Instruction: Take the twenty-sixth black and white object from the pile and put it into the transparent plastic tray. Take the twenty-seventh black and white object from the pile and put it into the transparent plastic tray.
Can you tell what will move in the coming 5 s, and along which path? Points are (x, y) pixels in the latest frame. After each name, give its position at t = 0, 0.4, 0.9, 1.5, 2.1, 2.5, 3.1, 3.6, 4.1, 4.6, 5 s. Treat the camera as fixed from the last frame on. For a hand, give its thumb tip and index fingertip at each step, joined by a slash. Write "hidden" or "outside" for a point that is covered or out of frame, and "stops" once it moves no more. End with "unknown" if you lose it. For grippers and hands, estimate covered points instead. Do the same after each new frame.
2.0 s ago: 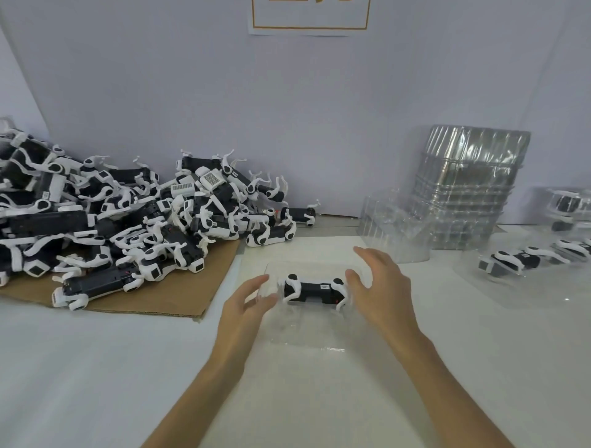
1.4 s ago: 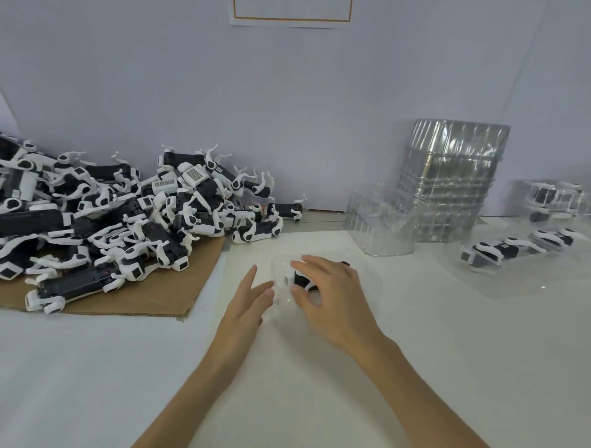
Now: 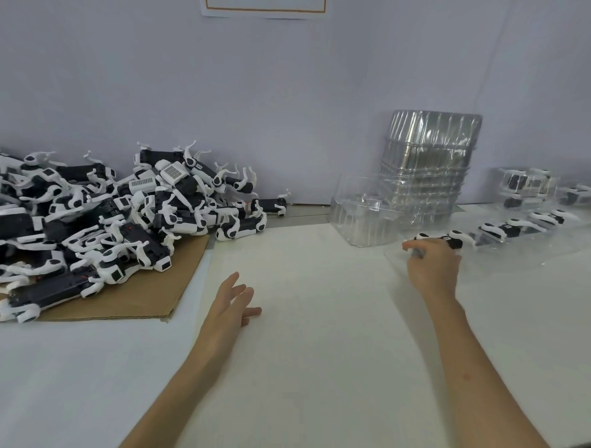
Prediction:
black and white toy robot dog: (443, 241) (476, 229) (459, 235) stops
clear plastic tray: (438, 258) (476, 243) (464, 248) stops
clear plastic tray: (368, 211) (368, 211) (283, 254) (257, 245) (257, 236) (243, 253) (243, 267) (230, 220) (230, 220) (230, 220) (249, 265)
left hand: (246, 287)/(239, 267) (245, 286)/(241, 266) (245, 288)/(243, 269) (236, 285)/(204, 261) (240, 278)/(199, 237) (221, 268)/(191, 251) (231, 279)/(208, 259) (224, 265)/(203, 247) (228, 282)/(217, 256) (226, 289)/(222, 262) (229, 302)/(213, 272)
right hand: (421, 259)/(405, 248) (453, 242)/(440, 238) (297, 258)/(310, 228) (304, 227)/(306, 236) (295, 269)/(295, 275) (321, 265)/(315, 257) (310, 253)/(300, 248) (220, 226)/(224, 179) (136, 225)/(139, 191) (275, 214)/(283, 221) (248, 247)/(241, 249)

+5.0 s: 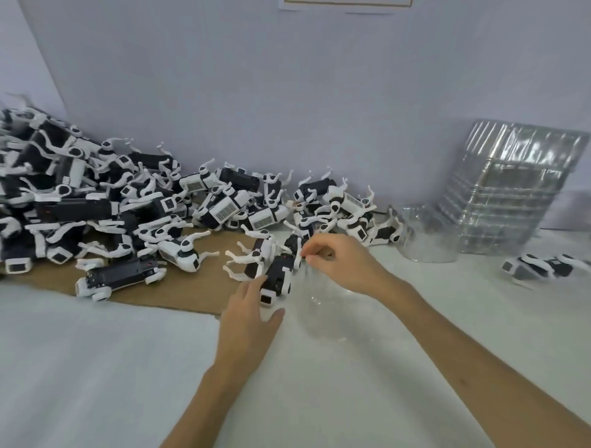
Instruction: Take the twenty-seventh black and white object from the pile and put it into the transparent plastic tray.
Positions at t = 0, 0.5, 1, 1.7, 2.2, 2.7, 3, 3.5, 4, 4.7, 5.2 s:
clear plastic tray: (337, 300) (357, 316) (379, 322) (379, 322) (379, 322) (379, 322) (379, 322) (379, 322) (379, 322) (364, 316) (350, 294)
black and white toy robot dog: (278, 276) (275, 274) (281, 252) (377, 224) (370, 255) (358, 279) (363, 284) (359, 290) (360, 295) (341, 291) (325, 279)
left hand: (280, 309)/(267, 277) (259, 291)/(258, 264) (243, 259)/(261, 271) (316, 304)/(319, 282) (316, 317)/(328, 300) (318, 324)/(326, 310) (316, 321)/(322, 307) (313, 317)/(321, 309) (319, 315)/(324, 300) (322, 309)/(324, 308) (307, 290)/(283, 264)
right hand: (308, 258)/(301, 259) (330, 283)/(320, 283) (323, 291)/(311, 247) (395, 244)/(403, 218) (385, 263)/(386, 241) (376, 275)/(370, 264) (379, 278)/(369, 267) (371, 281)/(359, 272) (389, 254)/(382, 251) (369, 277)/(369, 265) (360, 275)/(361, 240)

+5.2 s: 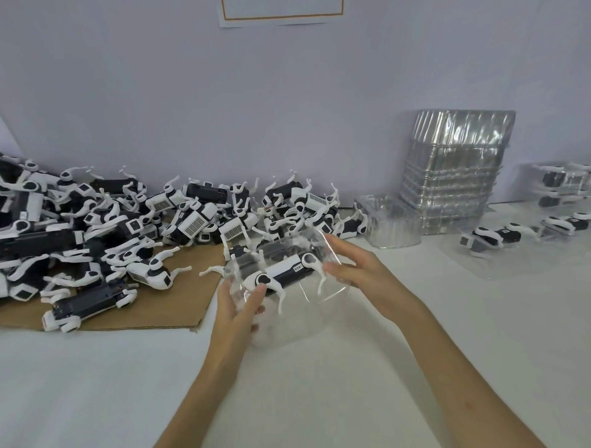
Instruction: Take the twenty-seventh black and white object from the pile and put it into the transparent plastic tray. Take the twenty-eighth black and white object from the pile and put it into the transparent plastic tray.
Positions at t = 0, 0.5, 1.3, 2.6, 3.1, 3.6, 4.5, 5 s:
clear plastic tray: (288, 279) (289, 281) (283, 283) (312, 300) (383, 271) (430, 263) (442, 252) (516, 241)
black and white toy robot dog: (286, 274) (288, 275) (280, 273) (308, 285) (380, 258) (438, 248) (440, 238) (515, 227)
left hand: (268, 286)/(247, 267) (278, 299)/(229, 250) (273, 296)/(224, 250) (272, 301)/(270, 279) (270, 302)/(273, 283) (270, 301)/(274, 284) (270, 303)/(275, 287) (273, 304)/(276, 288)
right hand: (321, 266)/(320, 233) (325, 277)/(321, 236) (311, 282)/(320, 234) (301, 277)/(289, 271) (343, 269)/(344, 260) (413, 266)/(392, 253) (384, 248)/(382, 240) (467, 242)/(470, 231)

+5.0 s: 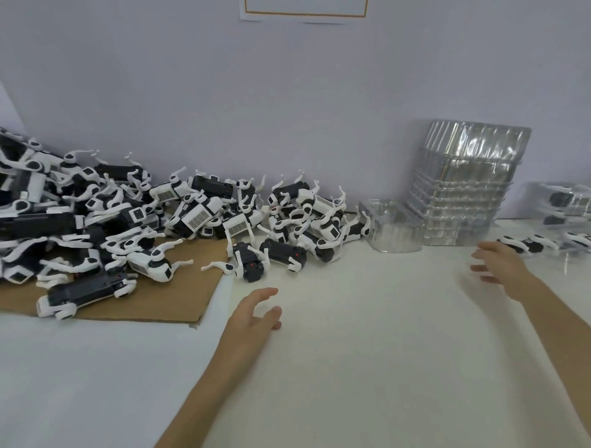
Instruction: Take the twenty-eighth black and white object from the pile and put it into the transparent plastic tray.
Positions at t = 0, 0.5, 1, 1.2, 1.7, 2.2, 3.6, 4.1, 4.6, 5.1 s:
clear plastic tray: hidden hidden hidden hidden hidden hidden hidden hidden (380, 253) (404, 264)
clear plastic tray: (392, 226) (392, 226) (386, 234) (376, 224) (312, 274) (309, 280) (309, 291) (315, 286) (308, 295) (318, 309)
left hand: (278, 306)/(281, 289) (277, 307)/(283, 293) (279, 311)/(288, 304) (281, 314)/(291, 311) (296, 298)/(300, 293) (291, 302)/(309, 287) (308, 317)/(313, 314) (303, 304)/(311, 302) (285, 296)/(294, 291) (260, 288)/(268, 282)
right hand: (473, 255)/(476, 245) (418, 238)/(417, 220) (390, 242)/(387, 231) (387, 235)/(386, 222) (321, 284)/(320, 274) (321, 290)/(312, 282) (300, 342)/(310, 275) (303, 320)/(332, 255) (374, 265)/(417, 215) (391, 303)/(382, 262)

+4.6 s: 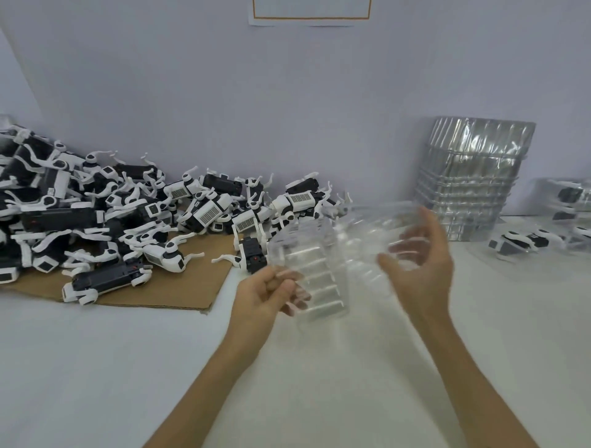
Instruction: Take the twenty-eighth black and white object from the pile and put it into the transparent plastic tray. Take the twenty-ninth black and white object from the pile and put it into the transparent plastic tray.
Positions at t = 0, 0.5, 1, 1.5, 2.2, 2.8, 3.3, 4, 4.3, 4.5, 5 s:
clear plastic tray: (380, 242) (407, 256) (437, 246) (321, 220) (304, 237) (253, 246) (241, 254) (277, 257) (283, 262) (304, 283) (323, 329)
clear plastic tray: (309, 272) (318, 284) (364, 300) (364, 300) (364, 300) (364, 300) (363, 291) (390, 231) (394, 230) stops
clear plastic tray: hidden hidden hidden hidden hidden (402, 210) (366, 287) (390, 229) stops
left hand: (290, 282)/(298, 277) (267, 274)/(274, 268) (284, 292)/(276, 284) (306, 289)/(310, 275) (303, 281)/(300, 287) (219, 261)/(223, 261) (194, 280)/(199, 288) (220, 275)/(224, 284) (235, 278)/(243, 275) (243, 268)/(252, 267) (295, 283)/(279, 266)
right hand: (375, 253)/(416, 205) (393, 293)/(385, 254) (422, 242)/(429, 227) (335, 266)/(336, 243) (323, 277)/(321, 245) (370, 242)/(366, 213) (357, 299)/(337, 281) (379, 234)/(379, 229) (327, 258)/(327, 244) (348, 262)/(339, 251) (335, 270)/(332, 245)

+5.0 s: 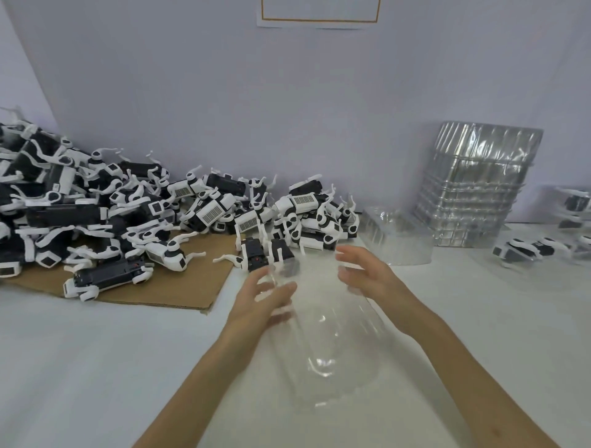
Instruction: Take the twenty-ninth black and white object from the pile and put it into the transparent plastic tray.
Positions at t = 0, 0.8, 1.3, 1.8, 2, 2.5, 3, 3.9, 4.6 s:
black and white toy robot dog: (283, 256) (283, 256) (279, 248) (312, 226) (315, 218) (290, 254) (280, 251) (336, 276) (331, 293)
clear plastic tray: (323, 333) (325, 307) stops
left hand: (296, 286)/(280, 267) (285, 288)/(275, 274) (283, 290)/(284, 275) (281, 289)/(281, 278) (282, 280)/(269, 260) (266, 264)/(275, 254) (257, 263)/(272, 281) (295, 292)/(295, 270) (286, 299)/(298, 277)
right hand: (337, 273)/(334, 248) (313, 244)/(309, 230) (279, 250)/(284, 257) (332, 207)/(331, 227) (350, 186)/(343, 210) (327, 248)/(313, 251) (304, 278)/(309, 239) (346, 270)/(341, 262) (343, 285)/(335, 279)

